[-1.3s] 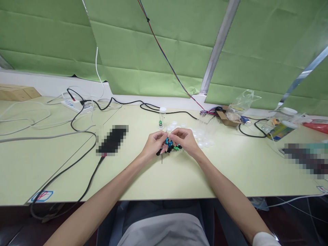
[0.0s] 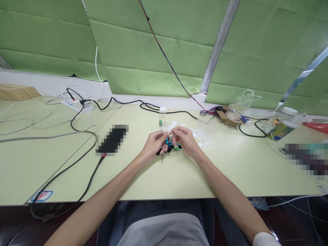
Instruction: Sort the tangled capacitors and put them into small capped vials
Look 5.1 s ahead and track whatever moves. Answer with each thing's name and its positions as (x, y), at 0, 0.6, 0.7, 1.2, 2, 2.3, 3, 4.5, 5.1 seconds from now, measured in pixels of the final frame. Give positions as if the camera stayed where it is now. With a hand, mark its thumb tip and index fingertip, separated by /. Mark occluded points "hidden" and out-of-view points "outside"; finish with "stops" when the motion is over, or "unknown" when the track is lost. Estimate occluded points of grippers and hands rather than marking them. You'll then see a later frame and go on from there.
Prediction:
right hand: (173, 130)/(171, 135) (173, 132)/(167, 135) (173, 132)/(168, 136) (173, 137)/(169, 138) (171, 140)/(170, 138) (170, 141)/(170, 139) (170, 142)/(171, 139) (171, 140)/(171, 139) (175, 131)/(175, 133)

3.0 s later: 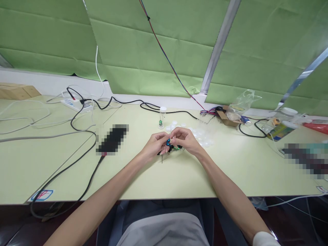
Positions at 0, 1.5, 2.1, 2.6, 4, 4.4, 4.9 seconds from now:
left hand: (174, 135)/(172, 141) (173, 135)/(171, 141) (172, 132)/(169, 137) (172, 135)/(169, 137) (170, 133)/(165, 136) (167, 132)/(165, 130) (171, 133)/(170, 134)
right hand: (170, 141)/(172, 139) (171, 140)/(171, 138) (175, 131)/(176, 132) (182, 134)/(180, 135) (181, 132)/(179, 133) (181, 144)/(180, 145) (182, 146)/(180, 146)

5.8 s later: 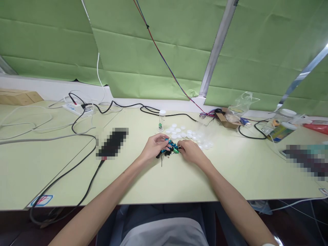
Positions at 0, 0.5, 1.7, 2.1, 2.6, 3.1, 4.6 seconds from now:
right hand: (181, 149)/(179, 149) (180, 142)/(176, 141) (176, 144)/(175, 141) stops

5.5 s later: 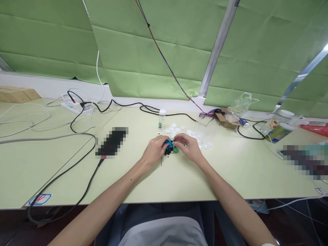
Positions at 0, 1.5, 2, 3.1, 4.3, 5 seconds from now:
right hand: (174, 143)/(175, 140) (173, 141)/(174, 146) (174, 140)/(174, 142) (174, 139)/(177, 150) (174, 139)/(176, 149) (172, 143)/(175, 147)

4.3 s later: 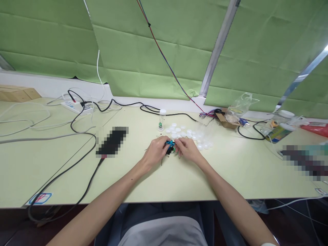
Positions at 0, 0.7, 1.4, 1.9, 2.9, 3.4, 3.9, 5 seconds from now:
right hand: (175, 139)/(176, 149) (173, 143)/(175, 147) (172, 141)/(172, 142) (172, 143)/(171, 140) (171, 145)/(171, 141) (172, 141)/(177, 149) (171, 144)/(172, 140) (172, 144)/(172, 143)

